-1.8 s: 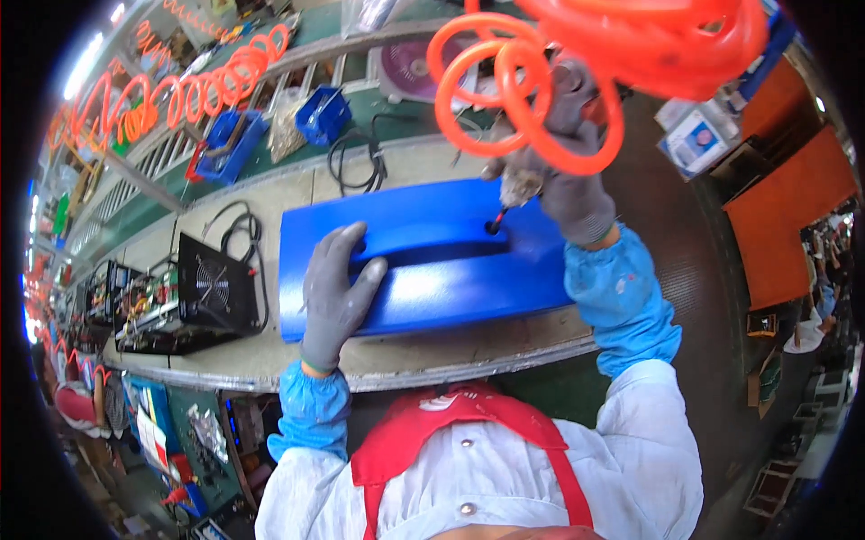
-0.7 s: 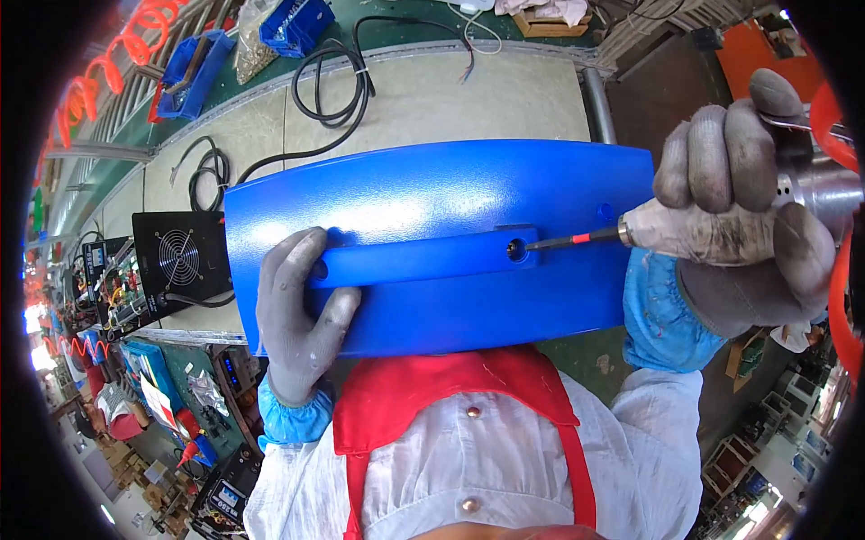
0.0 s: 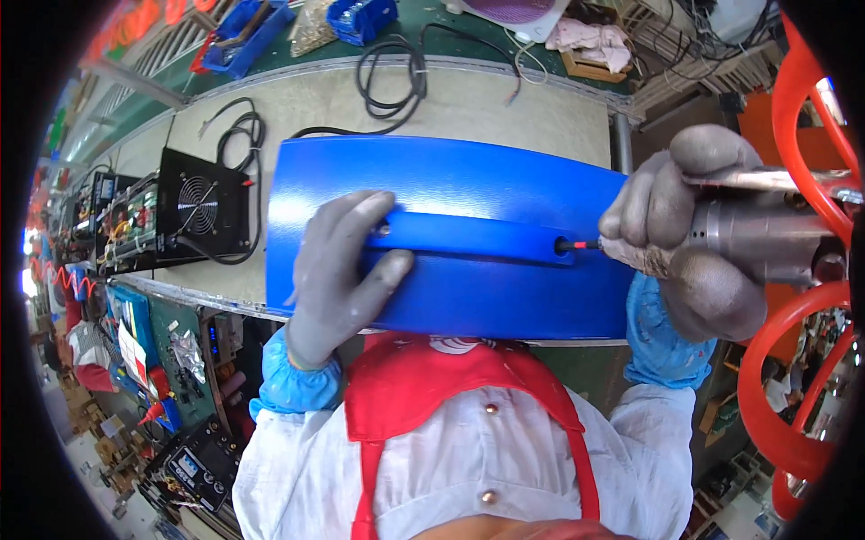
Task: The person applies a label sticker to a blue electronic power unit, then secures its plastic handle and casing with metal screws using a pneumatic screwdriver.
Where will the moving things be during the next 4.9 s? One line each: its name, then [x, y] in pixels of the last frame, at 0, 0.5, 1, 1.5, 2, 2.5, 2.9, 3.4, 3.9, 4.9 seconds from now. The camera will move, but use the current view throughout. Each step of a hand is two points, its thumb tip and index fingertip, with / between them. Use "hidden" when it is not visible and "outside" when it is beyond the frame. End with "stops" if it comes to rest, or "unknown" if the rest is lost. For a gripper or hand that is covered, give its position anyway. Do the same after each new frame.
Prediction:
pneumatic screwdriver: [716, 236] [697, 234] [600, 224] [658, 181] [675, 182] [707, 223] [699, 215] [696, 216] [710, 217] [723, 251]
left hand: [401, 260]/[380, 201] [417, 251]/[400, 194] [422, 240]/[408, 182] [412, 238]/[396, 188] [411, 253]/[401, 200] [409, 250]/[396, 192] [407, 254]/[398, 196] [412, 258]/[401, 198] [407, 252]/[398, 195] [400, 264]/[388, 206]
right hand: [697, 291]/[630, 128] [722, 280]/[679, 182] [623, 196]/[603, 126] [653, 159]/[627, 135] [617, 158]/[614, 160] [659, 211]/[648, 175] [657, 195]/[654, 149] [647, 217]/[632, 173] [690, 186]/[674, 171] [709, 264]/[702, 136]

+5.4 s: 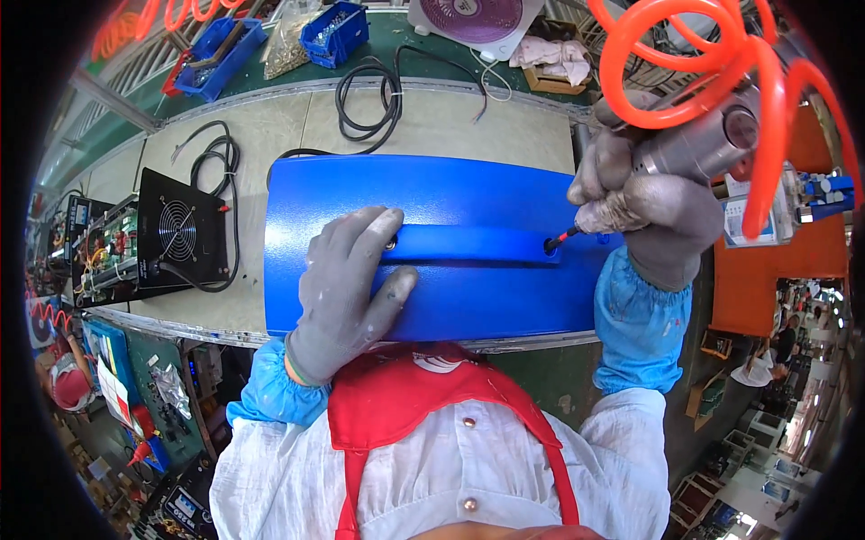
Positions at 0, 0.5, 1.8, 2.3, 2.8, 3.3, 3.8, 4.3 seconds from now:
pneumatic screwdriver: [649, 169] [690, 247] [683, 223] [643, 161] [646, 169] [619, 181] [621, 194] [733, 223]
left hand: [407, 275]/[396, 213] [411, 281]/[396, 216] [412, 282]/[400, 215] [491, 262]/[488, 215] [481, 241]/[473, 218] [467, 229]/[472, 213] [466, 229]/[476, 211] [469, 248]/[487, 220]
right hand: [619, 192]/[598, 122] [693, 238]/[688, 156] [660, 222]/[660, 149] [598, 186]/[599, 178] [607, 214]/[581, 185] [592, 212]/[572, 176] [601, 203]/[575, 198] [755, 223]/[727, 121]

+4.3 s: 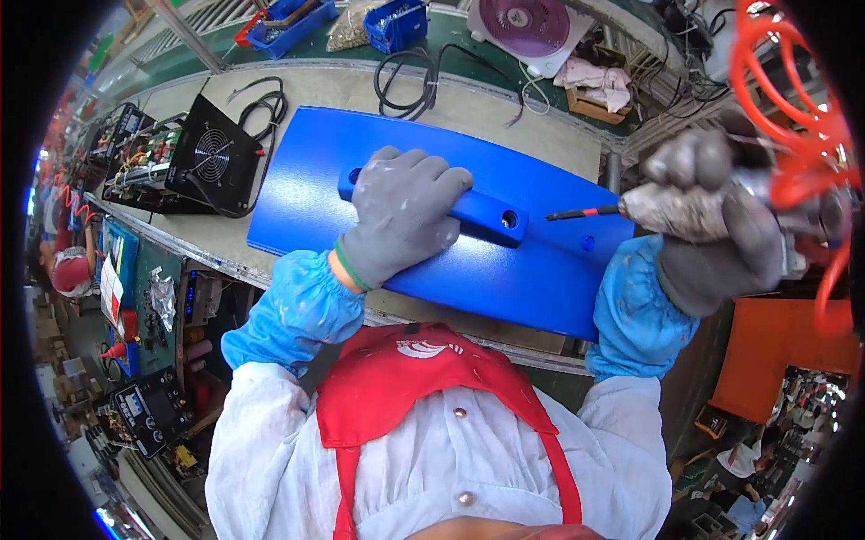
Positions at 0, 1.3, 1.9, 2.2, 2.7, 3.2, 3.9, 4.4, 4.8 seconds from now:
pneumatic screwdriver: [716, 209] [595, 155] [602, 156] [614, 167] [645, 163] [550, 134] [342, 55] [391, 93] [321, 94]
left hand: [444, 211]/[464, 184] [449, 207]/[467, 179] [459, 205]/[467, 188] [451, 198]/[466, 179] [444, 205]/[462, 176] [371, 217]/[357, 158] [356, 221]/[355, 168] stops
right hand: [739, 202]/[712, 100] [629, 216]/[582, 96] [557, 204]/[532, 93] [566, 191]/[557, 84] [637, 138]/[624, 99] [591, 147]/outside [320, 72]/outside [348, 122]/[403, 21] [300, 125]/[345, 22]

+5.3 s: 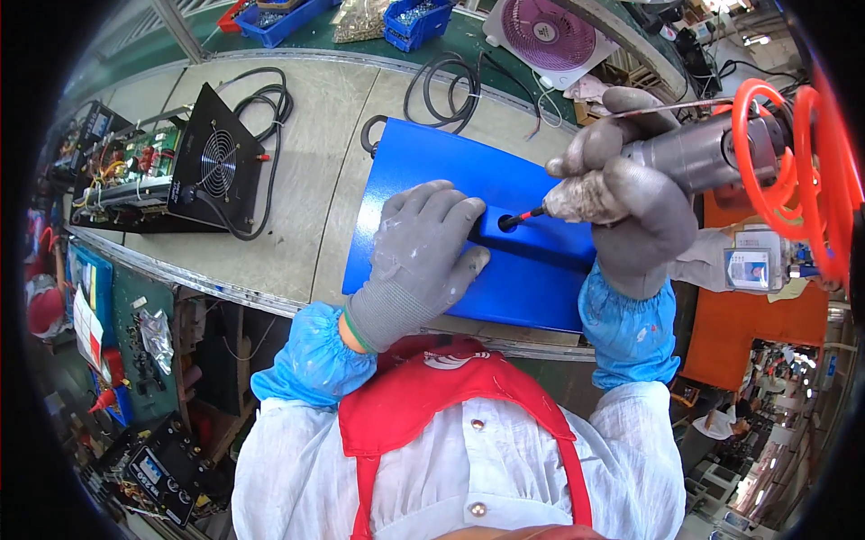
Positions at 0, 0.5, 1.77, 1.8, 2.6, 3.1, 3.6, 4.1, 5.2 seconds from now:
pneumatic screwdriver: [635, 175] [633, 205] [667, 192] [686, 200] [632, 318] [634, 306] [628, 306] [633, 300] [636, 311]
left hand: [478, 255]/[481, 206] [504, 255]/[503, 210] [502, 246]/[504, 209] [500, 245]/[505, 206] [531, 243]/[525, 199] [552, 248]/[566, 208] [549, 251]/[563, 210] stops
right hand: [620, 172]/[612, 97] [555, 217]/[583, 98] [625, 197]/[632, 140] [652, 202]/[650, 147] [644, 303]/[630, 285] [640, 292]/[625, 275] [640, 287]/[628, 280] [649, 283]/[636, 275] [657, 294]/[642, 279]

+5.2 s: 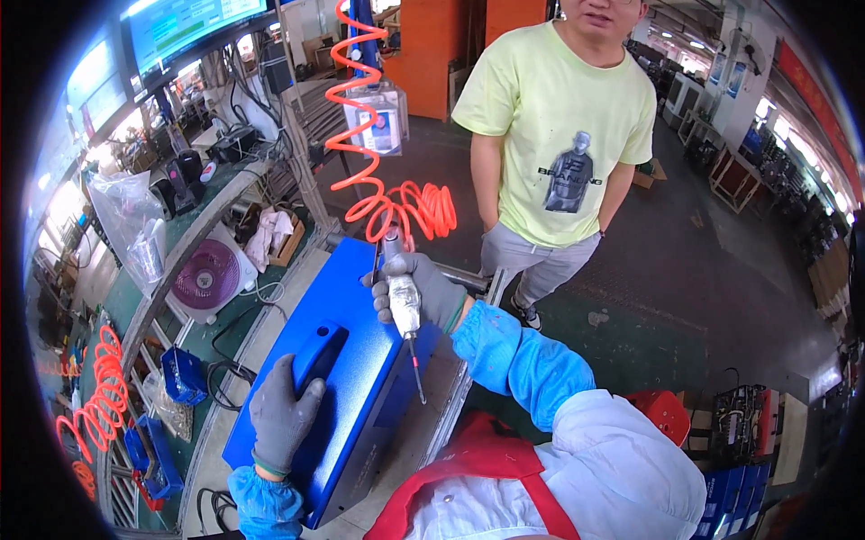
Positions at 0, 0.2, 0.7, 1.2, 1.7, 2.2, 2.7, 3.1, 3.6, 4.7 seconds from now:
pneumatic screwdriver: [401, 289] [405, 288] [405, 290] [415, 293] [394, 231] [318, 210] [282, 241] [267, 260] [276, 256] [293, 268]
left hand: [319, 387]/[290, 361] [318, 386]/[290, 359] [316, 384]/[289, 360] [324, 391]/[297, 368] [321, 383]/[295, 362] [331, 393]/[299, 383] [332, 386]/[304, 381] [334, 391]/[304, 381] [330, 385]/[303, 382] [330, 376]/[312, 366]
right hand: [385, 267]/[371, 282] [391, 266]/[369, 281] [393, 266]/[366, 282] [407, 272]/[379, 285] [390, 199]/[356, 208] [311, 186]/[277, 193] [282, 235]/[243, 239] [275, 274]/[227, 258] [289, 258]/[251, 250] [295, 281]/[257, 267]

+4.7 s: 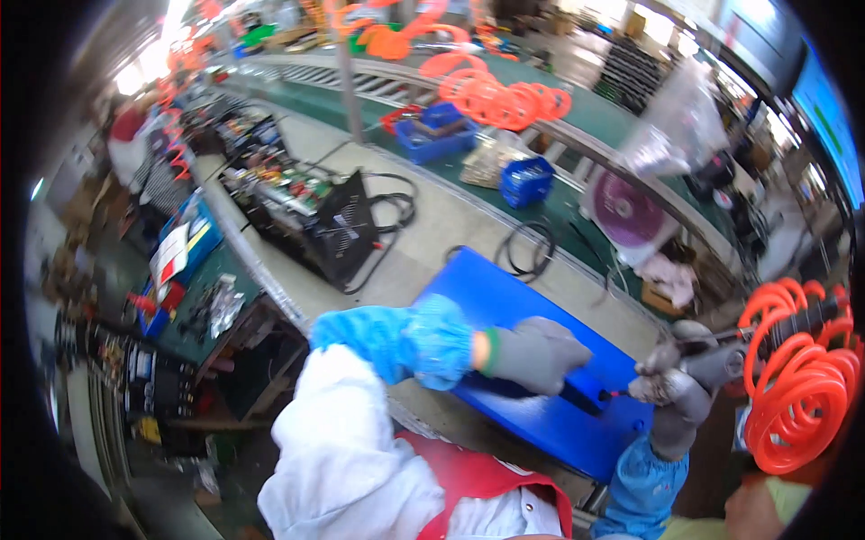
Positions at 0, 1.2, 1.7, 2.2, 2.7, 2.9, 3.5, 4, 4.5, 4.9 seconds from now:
pneumatic screwdriver: [683, 378] [676, 384] [693, 381] [733, 403] [681, 389] [673, 384] [607, 322] [569, 276] [598, 305] hidden
left hand: [561, 385]/[573, 365] [579, 372]/[588, 361] [578, 369]/[592, 360] [522, 361]/[544, 332] [522, 358]/[537, 333] [521, 358]/[540, 325] [505, 369]/[531, 338] [515, 366]/[538, 336] [526, 372]/[538, 344] [524, 353]/[553, 332]
right hand: [673, 385]/[684, 328] [666, 382]/[679, 329] [692, 371]/[695, 329] [739, 391]/[742, 336] [684, 385]/[669, 367] [699, 389]/[709, 317] [613, 341]/[640, 252] [570, 322]/[567, 216] [573, 314]/[596, 255] [584, 328]/[611, 285]

